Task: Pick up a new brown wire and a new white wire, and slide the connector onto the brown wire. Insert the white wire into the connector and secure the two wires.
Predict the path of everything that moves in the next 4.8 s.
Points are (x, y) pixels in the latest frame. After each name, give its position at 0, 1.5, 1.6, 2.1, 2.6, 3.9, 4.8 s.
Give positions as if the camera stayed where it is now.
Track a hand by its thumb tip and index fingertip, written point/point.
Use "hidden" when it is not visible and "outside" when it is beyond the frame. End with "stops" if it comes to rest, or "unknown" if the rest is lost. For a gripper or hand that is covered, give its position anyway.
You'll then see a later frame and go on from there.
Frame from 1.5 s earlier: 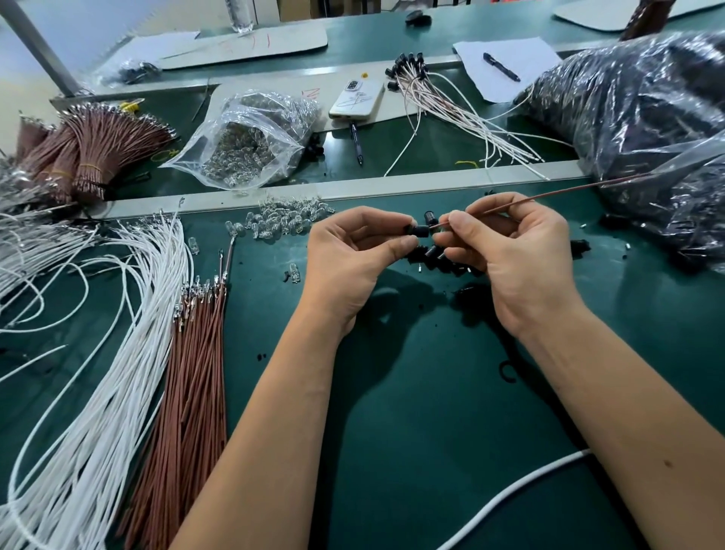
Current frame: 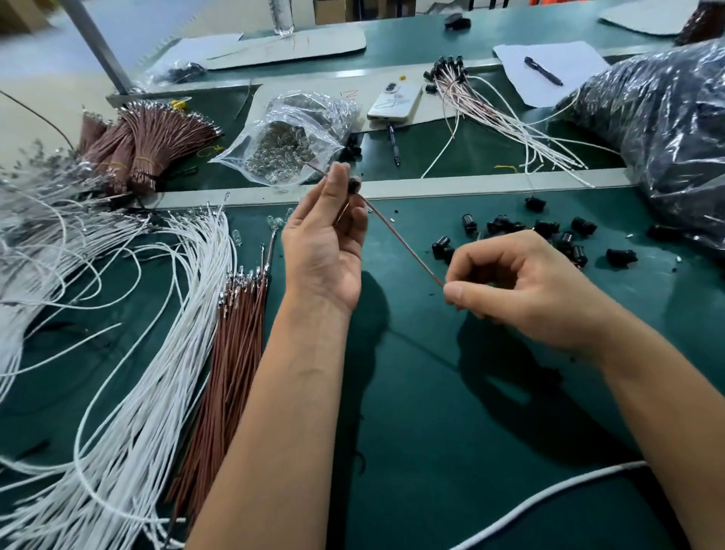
black connector socket: (353, 185) hidden hidden hidden hidden (439, 235) (436, 208)
brown wire: (397, 235) (174, 344) (171, 345) (209, 324) (185, 341) (401, 345) (408, 328)
white wire: hidden (173, 266) (176, 233) (232, 271) (273, 197) (513, 141) (518, 171)
left hand: (348, 173)/(350, 175) (190, 237)/(174, 244) (189, 230)/(173, 235) (213, 235)/(196, 240) (178, 242)/(166, 246) (456, 259)/(452, 232) (448, 229)/(445, 200)
right hand: (445, 294)/(464, 308) (200, 245)/(209, 247) (214, 221)/(208, 224) (253, 217)/(244, 225) (368, 85)/(357, 84) (493, 213)/(490, 214) (475, 222)/(476, 234)

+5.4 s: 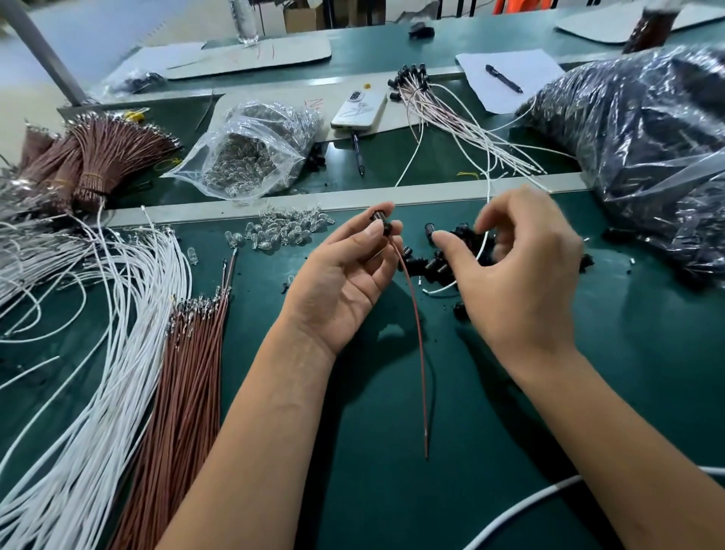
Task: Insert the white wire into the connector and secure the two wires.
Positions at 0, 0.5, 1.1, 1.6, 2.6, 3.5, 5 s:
black connector socket: (382, 222) (395, 225) (390, 222) (395, 220) (410, 233) (393, 219) (411, 229)
brown wire: (420, 340) (444, 342) (448, 342) (456, 338) (460, 329) (483, 354) (485, 357)
white wire: (488, 181) (481, 197) stops
left hand: (385, 234)/(396, 212) (382, 232)/(399, 218) (393, 241)/(393, 227) (397, 239)/(402, 220) (419, 265)/(417, 225) (363, 202)/(392, 216) (416, 259)/(412, 227)
right hand: (439, 228)/(483, 237) (403, 261)/(416, 291) (399, 263)/(412, 291) (400, 260)/(407, 278) (413, 253)/(418, 246) (414, 257)/(417, 269) (411, 253)/(411, 250)

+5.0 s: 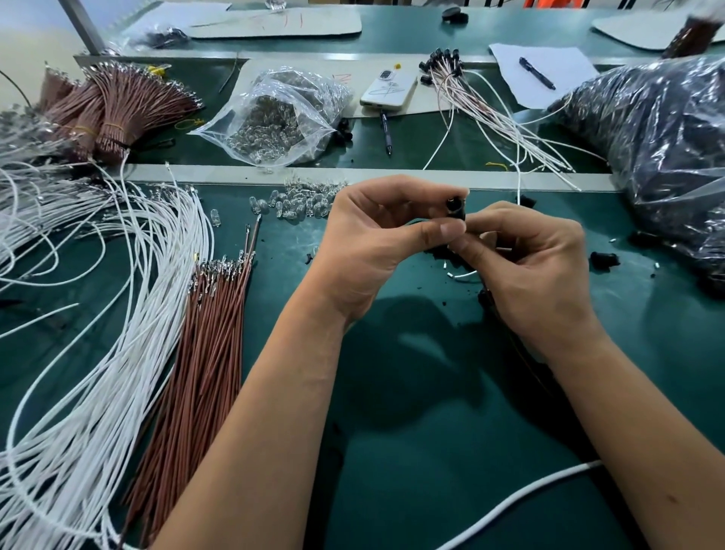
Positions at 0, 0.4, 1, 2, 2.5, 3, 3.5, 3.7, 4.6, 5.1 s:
black connector socket: (455, 206) (450, 207) (449, 211) (430, 198) (446, 223) (453, 231) (458, 244) (458, 243) (472, 243) (473, 239)
brown wire: (515, 340) (517, 344) (515, 345) (407, 331) (397, 338) (400, 333) (382, 340) (368, 337) (372, 338) (375, 333)
white wire: (519, 184) (519, 184) (519, 184) (526, 185) (553, 142) (609, 154) (621, 156) (605, 165) (591, 194) (581, 209)
left hand: (455, 237)/(458, 204) (457, 236)/(455, 206) (458, 239)/(457, 195) (434, 215)/(435, 205) (449, 249)/(451, 222) (448, 258)/(460, 230) (454, 269)/(466, 241) (454, 265)/(466, 238) (463, 256)/(459, 237) (467, 250)/(460, 237)
right hand: (447, 232)/(448, 229) (450, 230)/(449, 231) (446, 240)/(445, 240) (495, 214)/(521, 238) (543, 150)/(544, 168) (544, 180)/(552, 170) (520, 184)/(532, 188) (478, 220)/(499, 208) (479, 219)/(505, 220) (478, 221)/(502, 226)

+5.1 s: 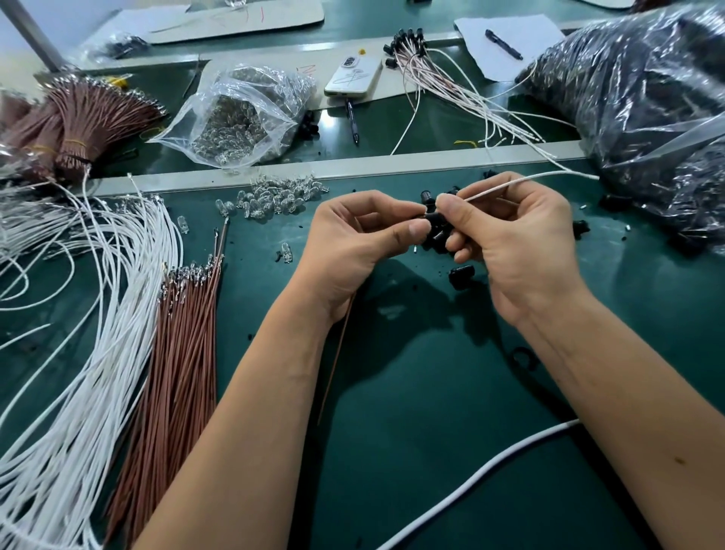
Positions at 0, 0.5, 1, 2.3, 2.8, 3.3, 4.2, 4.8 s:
black connector socket: (433, 219) (432, 213) (441, 219) (319, 138) (377, 177) (362, 170) (387, 190) (408, 197)
brown wire: (344, 323) (345, 327) (341, 339) (343, 294) (367, 313) (384, 303) (385, 301) (393, 311)
white wire: (532, 177) (533, 178) (530, 175) (348, 223) (389, 249) (402, 279) (446, 350) (454, 351)
left hand: (427, 231)/(420, 219) (427, 223)/(419, 218) (437, 235)/(428, 228) (336, 156)/(325, 154) (387, 190)/(377, 193) (373, 184)/(361, 185) (401, 221)/(385, 192) (414, 228)/(404, 202)
right hand: (438, 201)/(462, 203) (442, 204)/(451, 218) (446, 194)/(448, 227) (382, 278)/(392, 300) (382, 228)/(388, 258) (383, 256)/(398, 278) (426, 214)/(430, 233) (399, 221)/(407, 228)

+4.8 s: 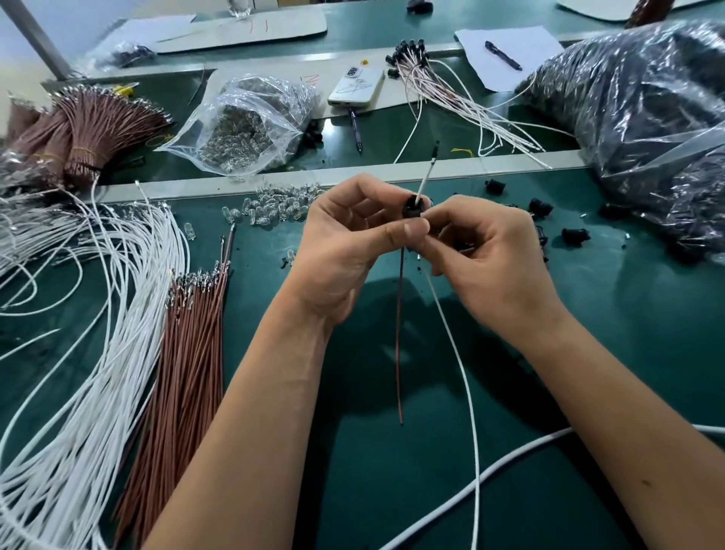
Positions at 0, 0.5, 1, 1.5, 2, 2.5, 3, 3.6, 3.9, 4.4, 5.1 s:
black connector socket: (413, 206) (406, 192) (413, 205) (416, 206) (430, 216) (417, 209) (420, 207) (423, 212) (418, 203) (274, 145) (356, 182)
brown wire: (399, 318) (394, 312) (392, 312) (401, 313) (404, 322) (418, 314) (420, 307) (420, 307) (418, 311) (349, 280) (345, 302)
white wire: (459, 357) (474, 366) (578, 450) (581, 460) (579, 456) (584, 457) (579, 455) (576, 457) (573, 451) (475, 335) (421, 362)
left hand: (419, 237)/(410, 211) (412, 227)/(401, 202) (430, 241)/(413, 206) (427, 243)/(415, 210) (437, 250)/(429, 218) (438, 252)/(420, 210) (431, 238)/(419, 207) (430, 245)/(417, 222) (426, 239)/(416, 216) (292, 166)/(292, 158) (364, 209)/(355, 194)
right hand: (404, 230)/(412, 237) (404, 254)/(405, 253) (403, 229)/(410, 236) (414, 230)/(416, 241) (427, 237)/(424, 241) (431, 230)/(423, 231) (419, 222)/(425, 226) (430, 224)/(433, 237) (408, 230)/(424, 245) (326, 215)/(344, 234) (370, 213)/(384, 212)

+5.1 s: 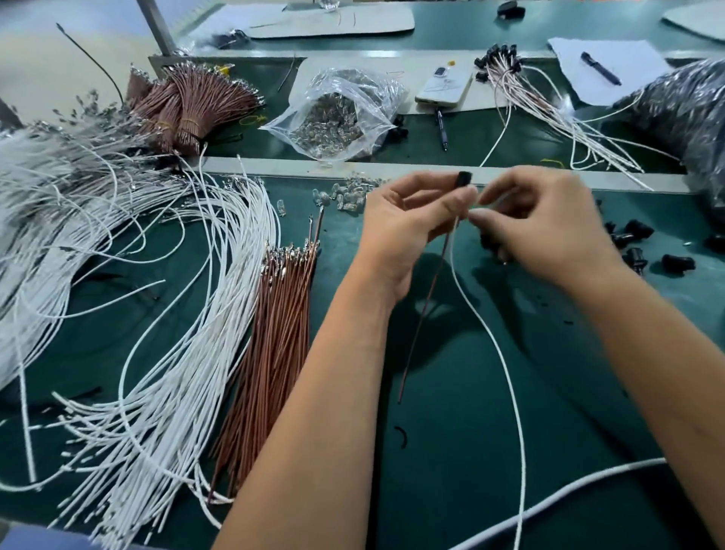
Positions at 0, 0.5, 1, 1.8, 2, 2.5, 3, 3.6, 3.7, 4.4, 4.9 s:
black connector socket: (463, 179) (505, 230) (504, 223) (505, 241) (505, 247) (511, 249) (516, 236) (517, 234) (516, 229) outside (512, 30)
brown wire: (431, 295) (428, 307) (430, 302) hidden hidden hidden hidden hidden hidden (580, 45) hidden
white wire: (504, 365) (497, 381) (511, 378) (571, 401) (566, 407) (558, 414) (552, 409) (548, 404) (547, 403) (632, 248) (601, 108)
small clear bulb: hidden (532, 221) (538, 219) (534, 236) (533, 240) (531, 248) (538, 233) hidden hidden hidden hidden
left hand: (465, 207)/(460, 191) (501, 257)/(502, 231) (504, 249)/(505, 223) (500, 261)/(509, 234) (499, 263)/(512, 234) (504, 263)/(507, 243) (513, 255)/(512, 235) (516, 255)/(514, 236) (520, 247)/(514, 231) (535, 46)/(535, 64) (521, 160)/(512, 162)
right hand: (465, 211)/(480, 213) (531, 224)/(535, 215) (546, 216)/(543, 214) (530, 241)/(527, 238) (526, 249)/(525, 247) (528, 251)/(528, 251) (533, 234)/(532, 231) (531, 231)/(536, 241) (528, 225)/(529, 235) (590, 83)/(593, 95) (557, 44)/(561, 50)

